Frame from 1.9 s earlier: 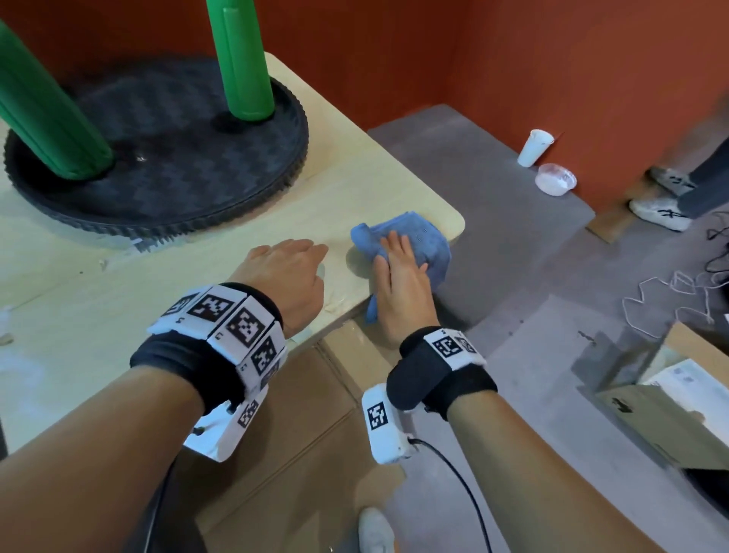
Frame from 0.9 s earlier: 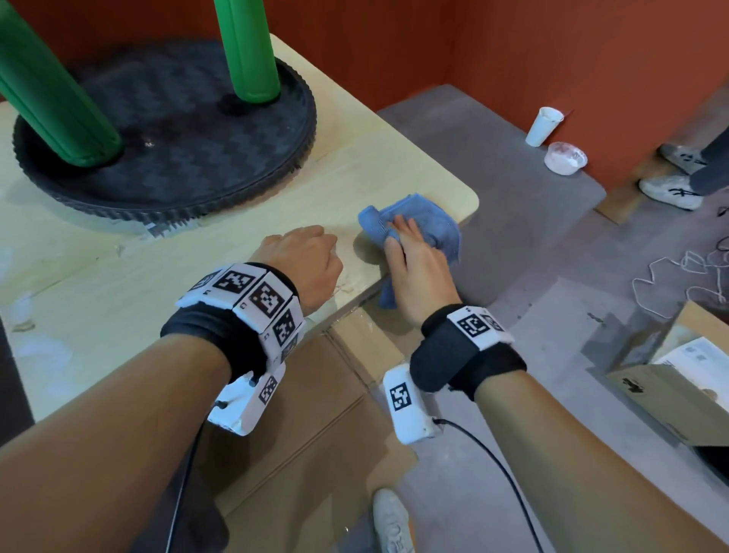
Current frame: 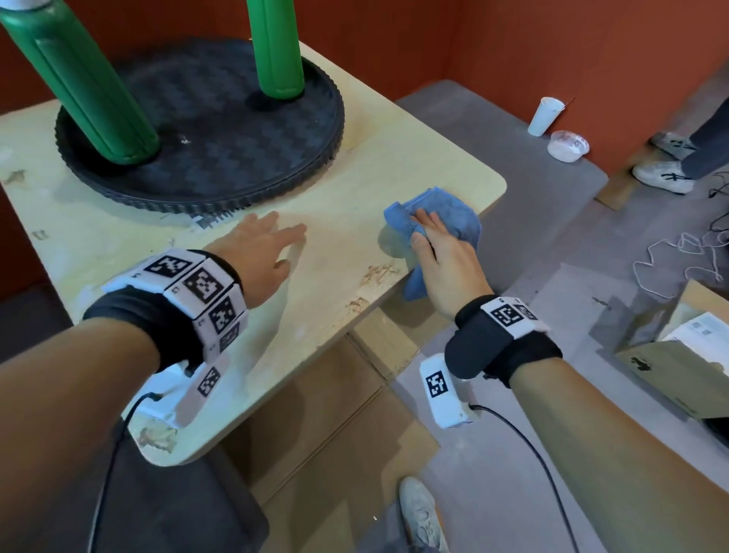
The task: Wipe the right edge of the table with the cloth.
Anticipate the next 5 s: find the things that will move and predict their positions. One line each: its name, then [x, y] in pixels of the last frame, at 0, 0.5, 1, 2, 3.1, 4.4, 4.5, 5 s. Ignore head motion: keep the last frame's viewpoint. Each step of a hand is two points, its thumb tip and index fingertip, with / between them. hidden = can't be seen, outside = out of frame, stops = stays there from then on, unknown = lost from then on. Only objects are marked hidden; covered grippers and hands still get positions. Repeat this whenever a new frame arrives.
blue cloth: [436, 223] [434, 222] [418, 232] [373, 264] [376, 261] [340, 290] [353, 278] [337, 290]
left hand: [287, 254]/[305, 222] [275, 257]/[294, 233] [278, 271]/[295, 230] [280, 255]/[294, 232] [275, 255]/[293, 235] [275, 264]/[293, 237] stops
right hand: [420, 231]/[418, 210] [416, 231]/[416, 211] [398, 245]/[399, 223] [352, 286]/[354, 258] [353, 277]/[356, 252] [315, 310]/[324, 280] [329, 298]/[338, 275] [314, 315]/[325, 282]

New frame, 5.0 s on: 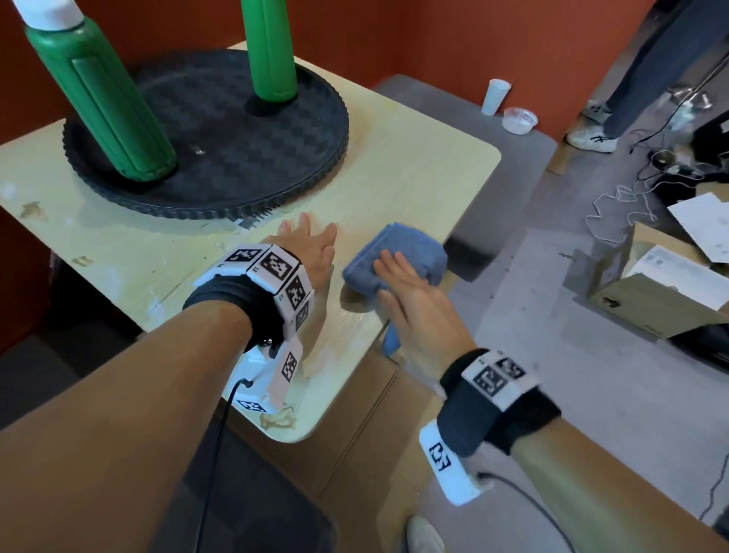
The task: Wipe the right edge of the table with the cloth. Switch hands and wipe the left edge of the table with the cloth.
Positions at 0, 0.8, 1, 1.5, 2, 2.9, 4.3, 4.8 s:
blue cloth: [398, 259] [393, 266] [402, 256] [372, 296] [392, 264] [385, 274] [367, 295] [370, 295]
left hand: [329, 251]/[334, 223] [328, 254]/[334, 228] [328, 252]/[333, 232] [330, 250]/[335, 230] [328, 251]/[334, 232] [327, 249]/[331, 231] [404, 289]/[392, 236] [403, 285]/[388, 235]
right hand: [384, 284]/[381, 256] [373, 294]/[373, 262] [384, 277]/[384, 249] [350, 332]/[349, 291] [372, 290]/[374, 258] [364, 302]/[365, 268] [421, 241]/[402, 209] [422, 245]/[403, 211]

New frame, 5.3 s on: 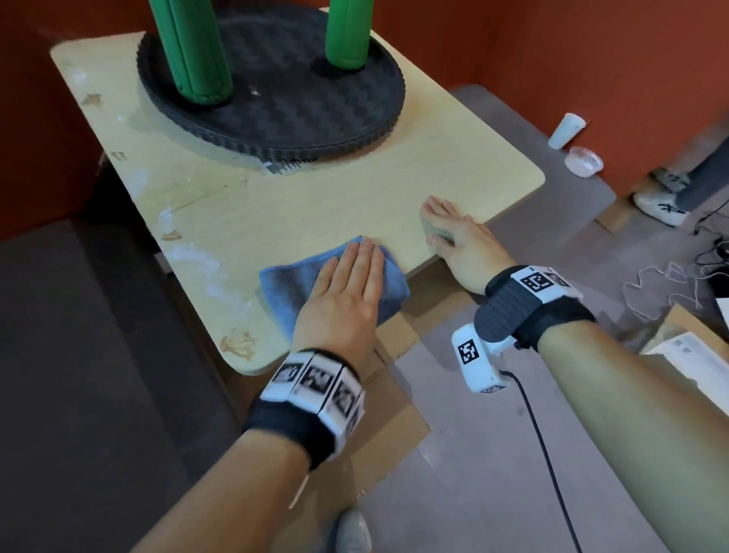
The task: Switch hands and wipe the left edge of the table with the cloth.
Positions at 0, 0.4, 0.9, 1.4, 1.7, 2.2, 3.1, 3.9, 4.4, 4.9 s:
blue cloth: [331, 285] [365, 265] [362, 265] [334, 282] [334, 282] [321, 288] [305, 299] [267, 318] [260, 328] [251, 339]
left hand: [363, 290]/[372, 241] [397, 269]/[402, 218] [393, 274]/[400, 223] [371, 290]/[376, 235] [374, 287]/[375, 232] [363, 300]/[366, 242] [341, 315]/[355, 256] [303, 335]/[329, 282] [282, 351]/[316, 303] [269, 350]/[270, 295]
right hand: [434, 237]/[422, 203] [438, 232]/[423, 205] [433, 236]/[422, 202] [425, 240]/[424, 205] [423, 240]/[424, 206] [400, 250]/[402, 214] [399, 257]/[397, 221] [371, 269]/[366, 231] stops

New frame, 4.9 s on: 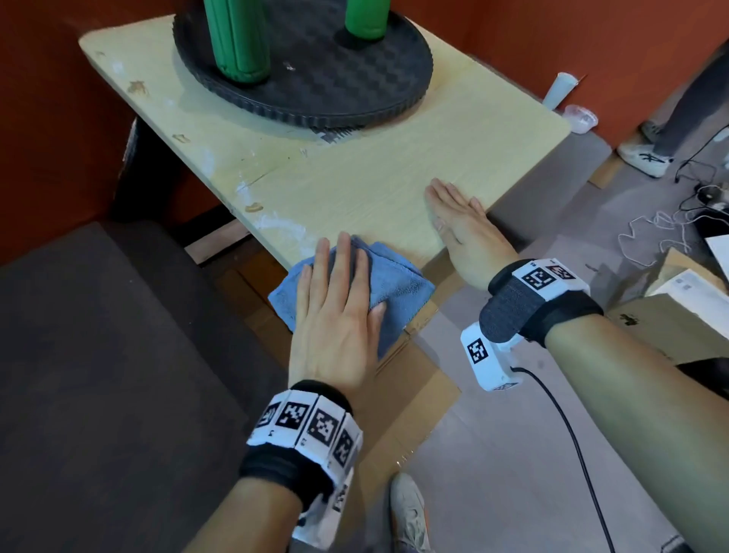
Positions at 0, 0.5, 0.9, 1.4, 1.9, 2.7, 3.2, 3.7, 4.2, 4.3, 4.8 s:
blue cloth: [353, 292] [331, 258] [336, 257] [299, 216] [308, 230] [270, 193] [265, 190] [260, 186] [245, 174] [249, 179] [241, 169]
left hand: [377, 296]/[361, 251] [367, 277]/[288, 256] [368, 281]/[286, 257] [311, 217]/[231, 212] [318, 238]/[244, 219] [281, 201]/[210, 182] [273, 200]/[214, 170] [263, 193]/[214, 164] [251, 183]/[200, 153] [252, 186]/[203, 155] [243, 176]/[194, 146]
right hand: [440, 218]/[429, 187] [441, 218]/[429, 185] [440, 220]/[428, 186] [433, 215]/[423, 180] [379, 214]/[364, 178] [368, 215]/[359, 179] [368, 215]/[357, 178] [368, 215]/[358, 179] [366, 212]/[355, 176] [365, 213]/[355, 178] [298, 163]/[282, 121]

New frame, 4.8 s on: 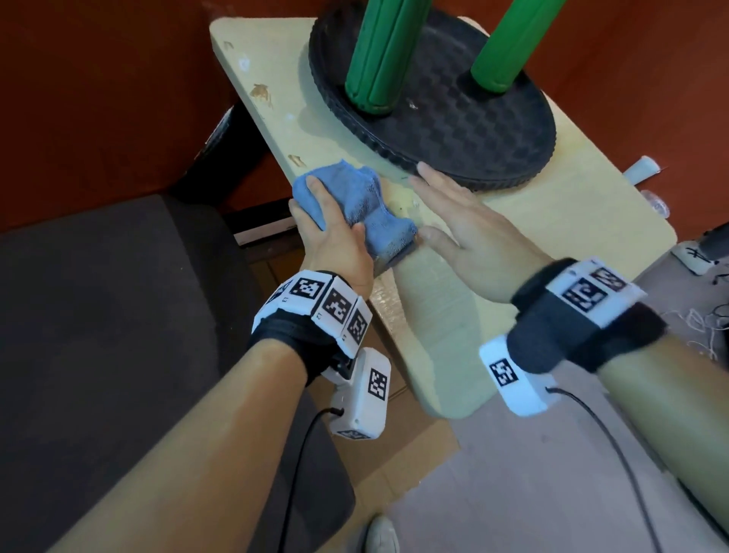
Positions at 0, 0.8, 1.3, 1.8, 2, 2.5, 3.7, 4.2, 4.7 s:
blue cloth: [353, 212] [341, 199] [327, 171] [321, 162] [329, 179] [351, 214] [379, 255] [378, 255] [344, 203]
left hand: [355, 221]/[312, 176] [342, 202]/[302, 158] [329, 170]/[284, 129] [324, 161]/[280, 122] [328, 177]/[288, 137] [352, 222]/[308, 174] [385, 270]/[346, 216] [381, 266]/[337, 217] [352, 216]/[312, 174]
right hand: [424, 229]/[415, 178] [403, 251]/[398, 197] [403, 251]/[400, 196] [404, 251]/[400, 196] [404, 250]/[400, 195] [418, 251]/[398, 198] [427, 243]/[401, 199] stops

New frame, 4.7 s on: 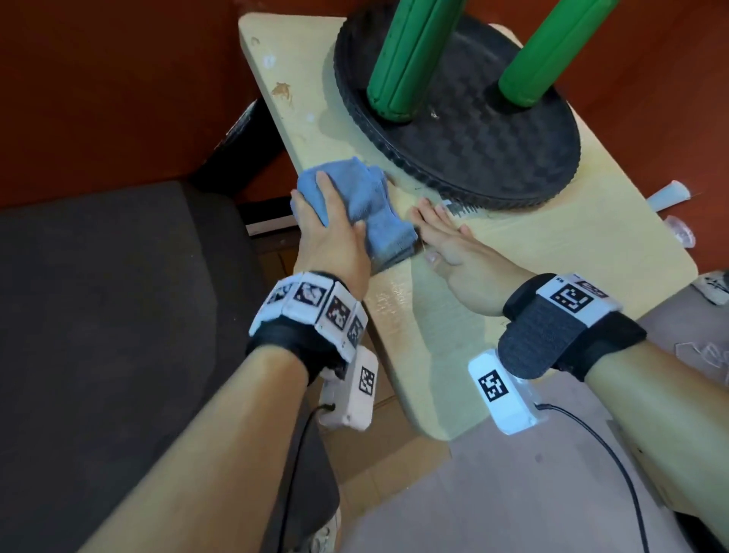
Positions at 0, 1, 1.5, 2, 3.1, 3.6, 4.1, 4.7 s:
blue cloth: [354, 211] [342, 185] [334, 172] [319, 146] [301, 106] [320, 176] [347, 215] [356, 270]
left hand: [360, 224]/[325, 178] [342, 194]/[313, 147] [338, 179]/[308, 131] [322, 150]/[296, 107] [305, 111]/[275, 69] [314, 187]/[314, 146] [341, 231]/[357, 201] [353, 279]/[381, 253]
right hand: [432, 255]/[410, 209] [411, 220]/[389, 180] [398, 209]/[378, 165] [374, 197]/[364, 150] [376, 193]/[363, 152] [383, 170]/[362, 151] [382, 153]/[363, 146] [380, 153]/[364, 147]

